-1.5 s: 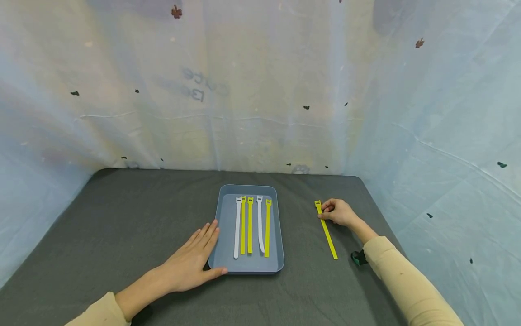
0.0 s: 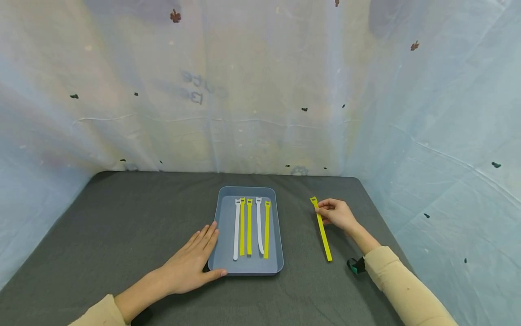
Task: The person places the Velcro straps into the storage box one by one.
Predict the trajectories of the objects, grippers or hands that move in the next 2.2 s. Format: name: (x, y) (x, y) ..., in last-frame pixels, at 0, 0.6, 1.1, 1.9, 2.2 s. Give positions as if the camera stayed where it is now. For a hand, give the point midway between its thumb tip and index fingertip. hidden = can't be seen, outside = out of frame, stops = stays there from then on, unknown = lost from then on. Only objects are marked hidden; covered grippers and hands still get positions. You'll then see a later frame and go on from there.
yellow Velcro strap: (322, 230) (310, 225) (293, 222) (275, 221) (269, 218)
right hand: (314, 209) (301, 203) (288, 201) (267, 199) (262, 197)

